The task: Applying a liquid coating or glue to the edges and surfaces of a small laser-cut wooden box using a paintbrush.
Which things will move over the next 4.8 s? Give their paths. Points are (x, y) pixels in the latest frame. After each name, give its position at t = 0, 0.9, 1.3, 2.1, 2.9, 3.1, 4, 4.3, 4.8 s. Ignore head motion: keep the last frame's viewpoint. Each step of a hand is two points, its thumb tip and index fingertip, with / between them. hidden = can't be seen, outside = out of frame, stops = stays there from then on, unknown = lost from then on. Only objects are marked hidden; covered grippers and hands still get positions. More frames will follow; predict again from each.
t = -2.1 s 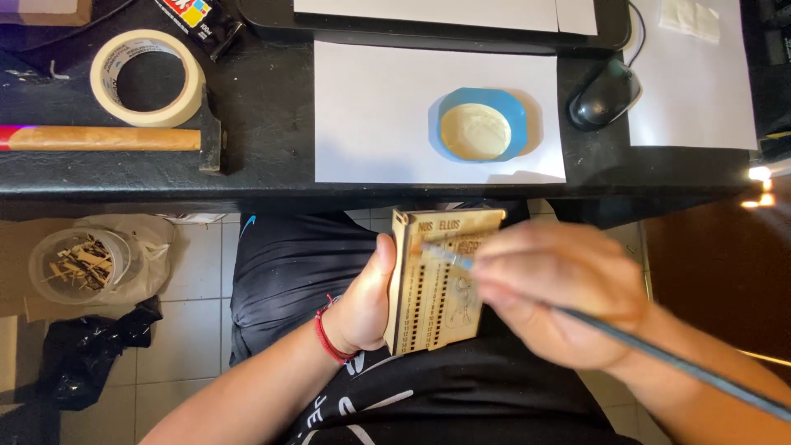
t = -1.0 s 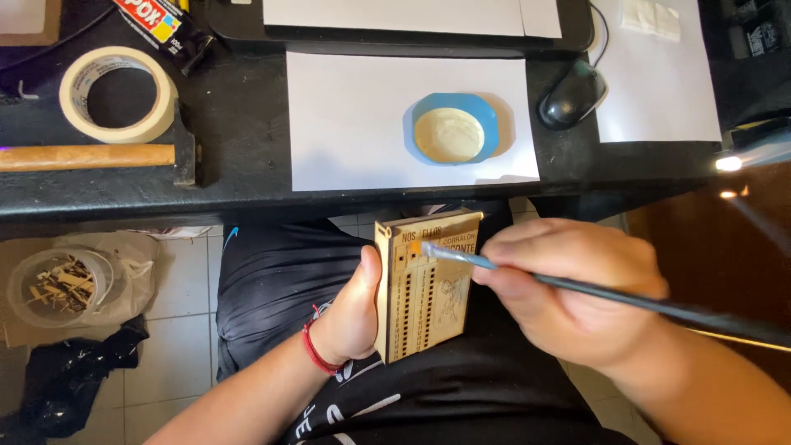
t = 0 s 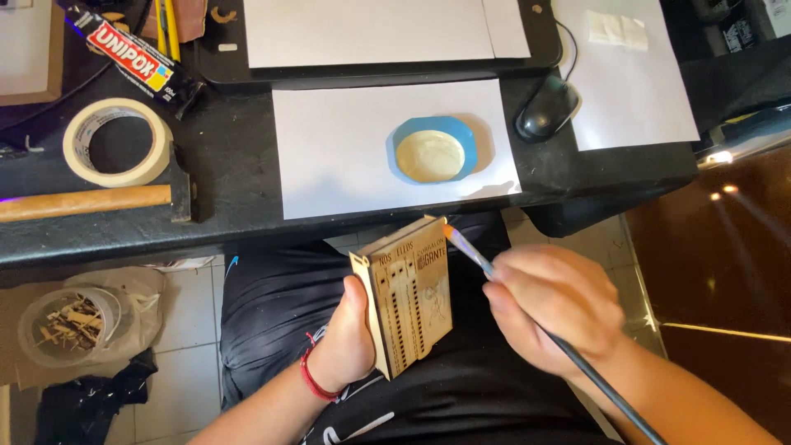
laser-cut wooden box: (405, 297) (407, 292) (410, 297) (410, 299) (412, 297) (390, 281) (384, 254) (386, 254) (389, 262)
long dark-handled paintbrush: (556, 341) (481, 372) (475, 383) (519, 392) (542, 356) (554, 151) (559, 106) (549, 130) (537, 225)
left hand: (348, 279)/(424, 244) (357, 282)/(436, 256) (355, 280)/(433, 262) (350, 268)/(446, 260) (350, 265)/(442, 262) (325, 257)/(416, 240) (315, 232)/(403, 205) (315, 229)/(409, 202) (315, 237)/(425, 224)
right hand: (488, 283)/(501, 278) (437, 349)/(449, 322) (433, 375)/(440, 342) (435, 377)/(445, 355) (451, 329)/(452, 315) (506, 160)/(503, 160) (529, 97)/(520, 114) (540, 118)/(521, 136) (491, 232)/(479, 230)

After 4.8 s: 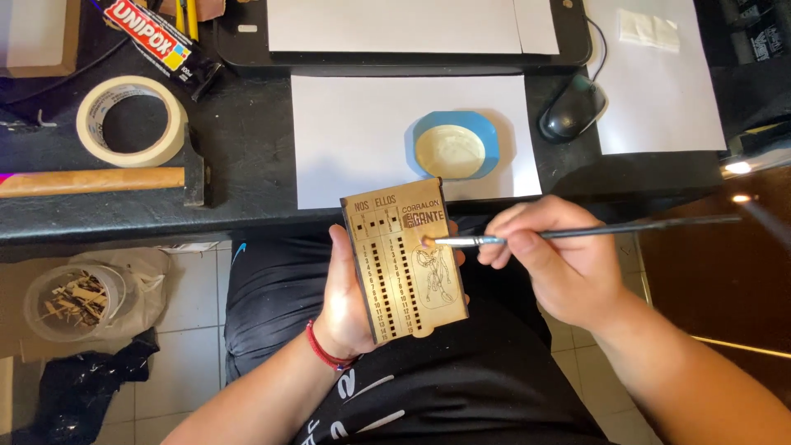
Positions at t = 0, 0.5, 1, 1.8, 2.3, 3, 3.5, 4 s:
laser-cut wooden box: (405, 261) (404, 263) (413, 273) (416, 275) (411, 267) (409, 261) (404, 259) (412, 265)
long dark-handled paintbrush: (566, 232) (589, 277) (588, 225) (570, 237) (561, 321) (537, 389) (510, 398) (502, 413)
left hand: (332, 232)/(444, 224) (333, 234)/(438, 214) (339, 240)/(445, 224) (344, 242)/(447, 229) (340, 239)/(442, 224) (335, 232)/(442, 222) (329, 234)/(437, 218) (339, 238)/(439, 228)
right hand: (517, 237)/(504, 234) (509, 277)/(493, 268) (502, 236)/(487, 229) (496, 251)/(478, 251) (462, 313)/(460, 309) (450, 370)/(457, 363) (435, 369)/(448, 354) (427, 389)/(443, 372)

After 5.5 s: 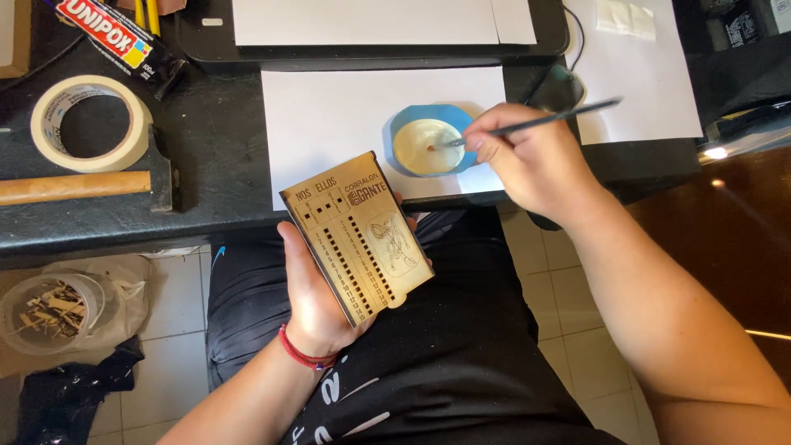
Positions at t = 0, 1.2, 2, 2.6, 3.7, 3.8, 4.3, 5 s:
laser-cut wooden box: (358, 239) (366, 238) (370, 231) (366, 234) (390, 250) (387, 252) (397, 260) (403, 263)
long dark-handled paintbrush: (522, 126) (476, 224) (514, 285) (498, 268) (489, 181) (488, 205) (494, 188) (512, 278)
left hand: (282, 228)/(373, 185) (292, 228)/(399, 202) (289, 226)/(394, 194) (288, 228)/(399, 204) (310, 235)/(413, 210) (309, 235)/(420, 215) (318, 237)/(421, 215) (325, 233)/(438, 228)
right hand: (475, 133)/(469, 137) (425, 230)/(416, 232) (461, 291)/(446, 284) (443, 277)/(429, 273) (429, 194)/(418, 205) (429, 224)/(418, 235) (431, 207)/(420, 216) (435, 315)/(427, 311)

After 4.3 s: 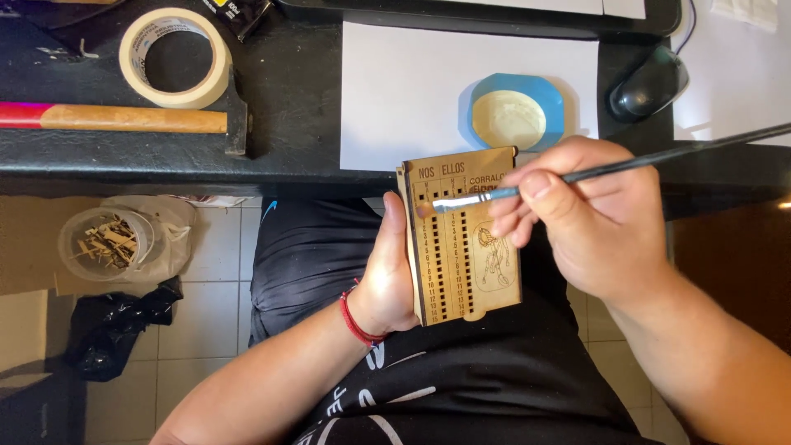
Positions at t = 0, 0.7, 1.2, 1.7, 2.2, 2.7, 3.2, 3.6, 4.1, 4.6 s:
laser-cut wooden box: (462, 236) (468, 240) (460, 228) (460, 228) (453, 219) (452, 218) (451, 217) (452, 219) (450, 224) (447, 224)
long dark-handled paintbrush: (602, 169) (608, 270) (615, 272) (632, 294) (649, 305) (650, 299) (652, 300) (649, 364) (649, 363) (735, 207)
left hand: (386, 201)/(492, 193) (394, 198)/(509, 209) (388, 190)/(499, 185) (387, 190)/(500, 180) (381, 183)/(494, 175) (381, 182)/(491, 172) (378, 184)/(486, 169) (381, 185)/(488, 171) (382, 188)/(491, 179) (374, 185)/(481, 169)
right hand: (523, 183)/(505, 192) (513, 298)/(500, 292) (532, 297)/(513, 289) (547, 305)/(535, 310) (581, 311)/(559, 303) (576, 304)/(555, 299) (562, 297)/(544, 291) (535, 335)/(536, 321) (521, 325)/(532, 316) (628, 174)/(612, 184)

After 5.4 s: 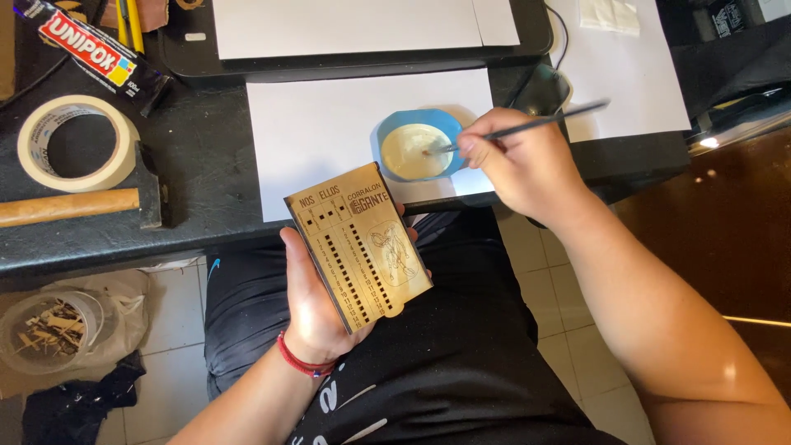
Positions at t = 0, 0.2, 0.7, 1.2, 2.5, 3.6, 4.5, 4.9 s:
laser-cut wooden box: (358, 247) (358, 247) (365, 247) (358, 249) (367, 254) (383, 270) (398, 286) (406, 295)
long dark-handled paintbrush: (517, 129) (534, 103) (534, 130) (532, 318) (553, 287) (546, 313) (574, 258) (558, 312)
left hand: (285, 233)/(379, 195) (284, 234)/(379, 197) (287, 230)/(383, 193) (278, 232)/(383, 195) (289, 236)/(397, 205) (308, 240)/(421, 225) (326, 239)/(436, 239) (337, 248)/(445, 246)
right hand: (462, 141)/(461, 145) (496, 104)/(491, 120) (517, 123)/(502, 142) (472, 304)/(464, 286) (456, 286)/(448, 281) (438, 311)/(436, 305) (452, 240)/(462, 248) (440, 296)/(435, 289)

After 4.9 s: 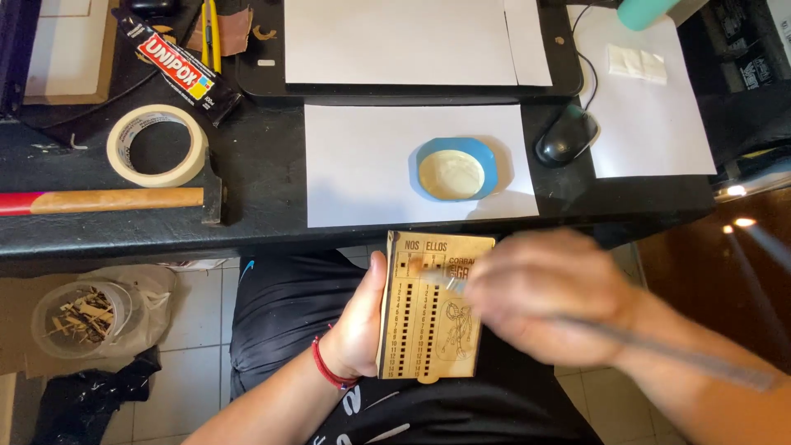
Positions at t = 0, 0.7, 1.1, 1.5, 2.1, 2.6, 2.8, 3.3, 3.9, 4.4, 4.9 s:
laser-cut wooden box: (434, 305) (426, 293) (428, 298) (425, 298) (428, 298) (430, 306) (421, 294) (388, 258) (382, 258) (386, 258) (380, 254)
long dark-handled paintbrush: (583, 323) (641, 335) (645, 308) (552, 377) (538, 384) (590, 364) (623, 371) (638, 193) (561, 159) (571, 191) (557, 331)
left hand: (375, 255)/(472, 263) (361, 247)/(463, 245) (368, 246)/(471, 251) (360, 250)/(465, 248) (362, 254)/(469, 258) (366, 254)/(471, 255) (359, 245)/(462, 244) (323, 239)/(409, 209) (319, 241)/(396, 207) (318, 239)/(402, 206) (311, 237)/(404, 207)
right hand: (473, 302)/(470, 295) (527, 300)/(528, 298) (540, 274)/(538, 263) (501, 346)/(512, 325) (486, 348)/(496, 334) (502, 338)/(502, 318) (533, 355)/(528, 337) (548, 185)/(540, 199) (513, 158)/(507, 165) (565, 179)/(547, 188) (495, 318)/(490, 302)

